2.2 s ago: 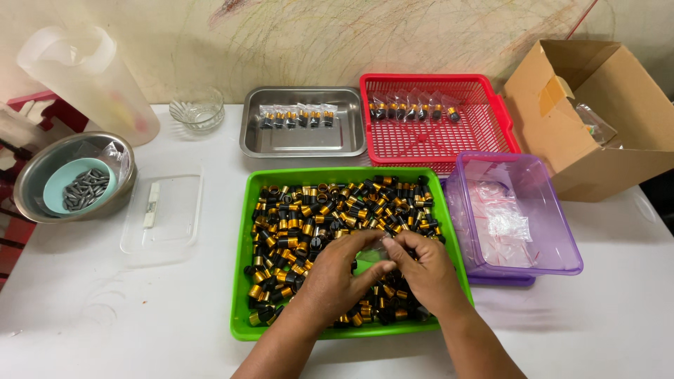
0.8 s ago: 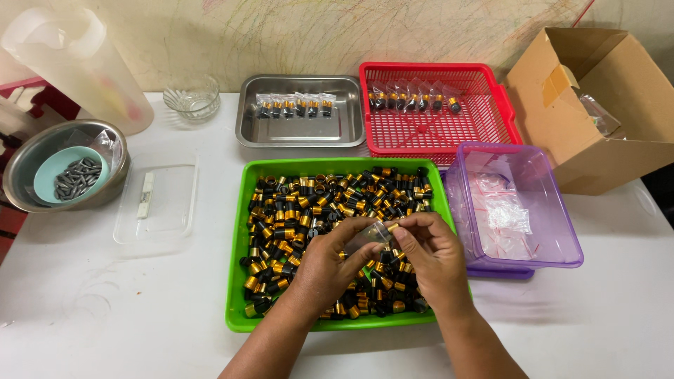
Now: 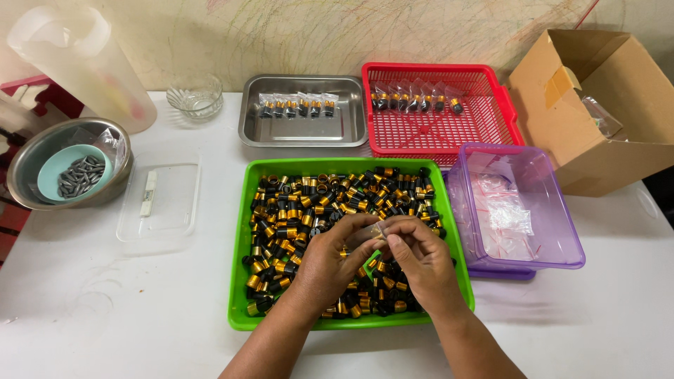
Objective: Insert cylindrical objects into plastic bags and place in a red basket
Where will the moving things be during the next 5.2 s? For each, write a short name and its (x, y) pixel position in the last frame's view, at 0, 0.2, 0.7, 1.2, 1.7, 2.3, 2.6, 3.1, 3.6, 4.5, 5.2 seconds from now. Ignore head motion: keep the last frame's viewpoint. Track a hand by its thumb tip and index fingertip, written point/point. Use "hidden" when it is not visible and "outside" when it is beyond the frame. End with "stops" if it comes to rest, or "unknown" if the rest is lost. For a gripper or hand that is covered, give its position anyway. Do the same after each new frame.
left hand: (380, 246)/(377, 221) (377, 243)/(366, 224) (371, 232)/(367, 234) (370, 232)/(369, 234) (374, 231)/(372, 229) (379, 239)/(378, 235) (379, 240)/(378, 238) (378, 239)/(378, 238) (378, 240)/(378, 241) (376, 238)/(372, 235) (365, 228)/(366, 235)

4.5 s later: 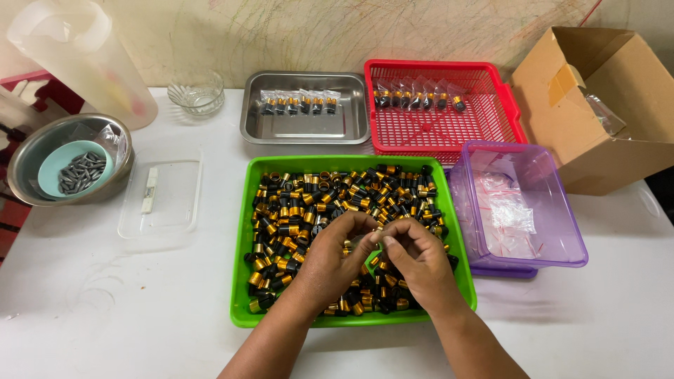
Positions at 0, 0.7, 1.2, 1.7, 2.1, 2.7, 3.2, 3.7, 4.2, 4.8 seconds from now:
left hand: (378, 235)/(375, 232) (368, 225)/(368, 232) (369, 226)/(372, 232) (373, 230)/(379, 237) (372, 230)/(377, 235) (378, 235)/(381, 236) (372, 229)/(374, 241) (372, 229)/(373, 238) (384, 251)/(387, 219) (375, 234)/(380, 210)
right hand: (385, 240)/(381, 242) (384, 245)/(385, 245) (371, 262)/(371, 220) (381, 255)/(392, 247) (377, 257)/(388, 251) (376, 253)/(377, 250) (374, 252)/(380, 254) (380, 248)/(375, 240) (390, 240)/(383, 223) (403, 235)/(392, 224)

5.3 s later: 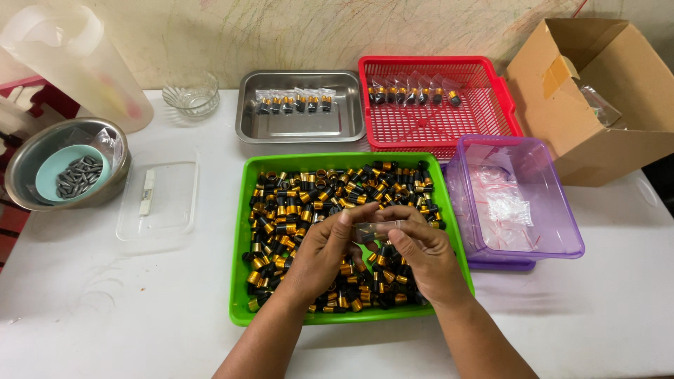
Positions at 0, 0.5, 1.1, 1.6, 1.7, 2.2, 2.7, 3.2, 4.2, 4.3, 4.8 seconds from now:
small clear zip bag: (376, 231) (364, 223) (355, 218) (351, 216) (350, 216) (363, 223) (361, 223) (361, 225) (358, 227) (361, 226) (372, 225)
black and gold cylinder: (366, 234) (358, 227) (348, 221) (345, 221) (345, 220) (355, 227) (356, 228) (359, 229) hidden hidden hidden
black and gold cylinder: hidden hidden hidden (378, 228) (383, 223) (374, 219) (362, 223) (359, 222) (358, 227) (358, 228) hidden
left hand: (347, 214)/(376, 203) (349, 215)/(368, 212) (337, 204)/(359, 203) (333, 202)/(357, 200) (332, 202)/(357, 201) (350, 209)/(370, 210) (346, 207)/(370, 210) (350, 209)/(372, 210) (370, 222)/(379, 215) (378, 228)/(379, 217) (374, 228)/(373, 224)
right hand: (395, 231)/(377, 225) (398, 227)/(380, 220) (367, 241)/(362, 235) (383, 239)/(373, 226) (387, 236)/(381, 220) (385, 226)/(378, 211) (383, 228)/(373, 222) (379, 234)/(368, 221) (376, 233)/(367, 224) (378, 231)/(369, 223) (379, 235)/(375, 227)

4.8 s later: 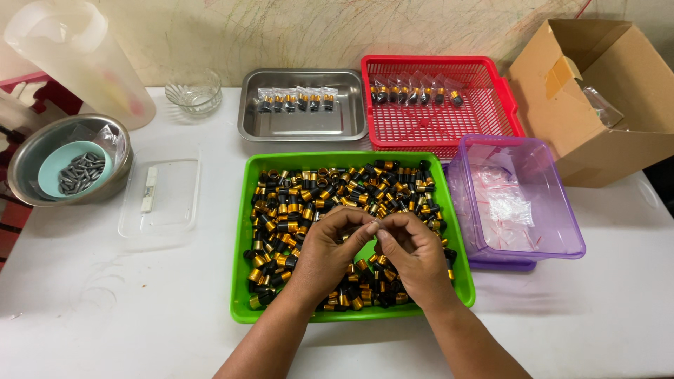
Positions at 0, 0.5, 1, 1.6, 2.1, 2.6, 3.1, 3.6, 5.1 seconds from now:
small clear zip bag: (373, 224) (375, 226) (377, 227) (377, 229) (376, 225) (366, 226) (363, 227) (365, 229) (375, 242)
left hand: (375, 227)/(375, 223) (378, 228)/(378, 224) (379, 230)/(377, 228) (378, 229)/(377, 231) (369, 219)/(369, 220) (377, 230)/(374, 228) (375, 227)/(373, 230) (377, 230)/(376, 232) (372, 233)/(369, 239)
right hand: (380, 234)/(377, 226) (376, 236)/(373, 234) (378, 235)/(378, 235) (376, 238)/(378, 239) (384, 235)/(385, 234) (380, 232)/(378, 234) (377, 234)/(372, 233) (381, 238)/(376, 240) (388, 245)/(394, 254)

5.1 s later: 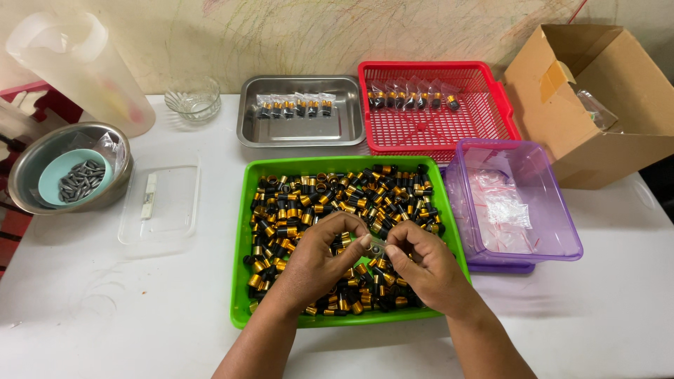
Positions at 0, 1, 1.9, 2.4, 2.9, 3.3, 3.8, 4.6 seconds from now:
small clear zip bag: (374, 246) (371, 228) (375, 228) (374, 228) (370, 226) (381, 208) (373, 212) (352, 107)
black and gold cylinder: (372, 248) (368, 230) (375, 231) (373, 231) (369, 230) (378, 213) (370, 218) (352, 113)
black and gold cylinder: (376, 249) (367, 225) (374, 226) (372, 226) (368, 225) (375, 208) (367, 212) (349, 110)
left hand: (370, 237)/(367, 243) (388, 250)/(390, 243) (364, 223)/(365, 226) (369, 226)/(371, 223) (362, 224)/(363, 226) (363, 221)/(364, 216) (368, 227)/(366, 217) (371, 233)/(357, 206)
right hand: (386, 249)/(392, 257) (394, 229)/(369, 226) (392, 229)/(377, 219) (388, 231)/(375, 223) (384, 233)/(375, 228) (393, 213)/(386, 208) (382, 217)/(375, 210) (360, 102)/(360, 107)

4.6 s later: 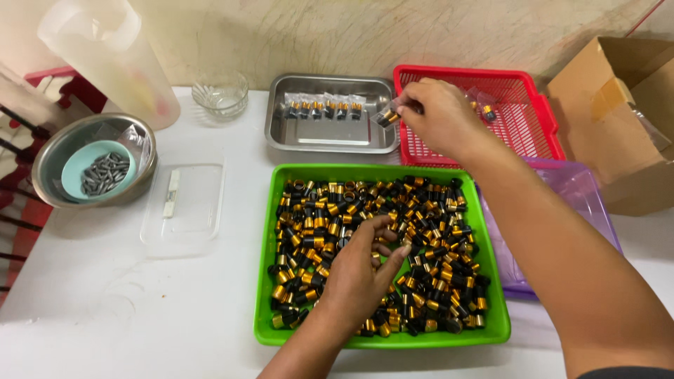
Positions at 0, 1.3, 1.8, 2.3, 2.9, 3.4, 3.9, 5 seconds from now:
small clear zip bag: (390, 114) (365, 107) (355, 108) (353, 106) (375, 110) stops
black and gold cylinder: (389, 120) hidden (354, 113) (353, 111) (374, 114) stops
black and gold cylinder: (385, 116) hidden (354, 109) (353, 107) (375, 111) stops
left hand: (407, 251)/(390, 219) (409, 259)/(400, 236) (410, 265)/(404, 236) (409, 260)/(401, 241) (391, 245)/(387, 227) (387, 245)/(384, 224) (384, 246)/(383, 225) (396, 252)/(392, 231)
right hand: (400, 109)/(399, 114) (378, 87)/(374, 97) (373, 108)/(371, 109) (371, 103)/(368, 105) (413, 129)/(423, 145) (414, 296)/(410, 288) (581, 248)/(577, 240) (525, 178)/(523, 185)

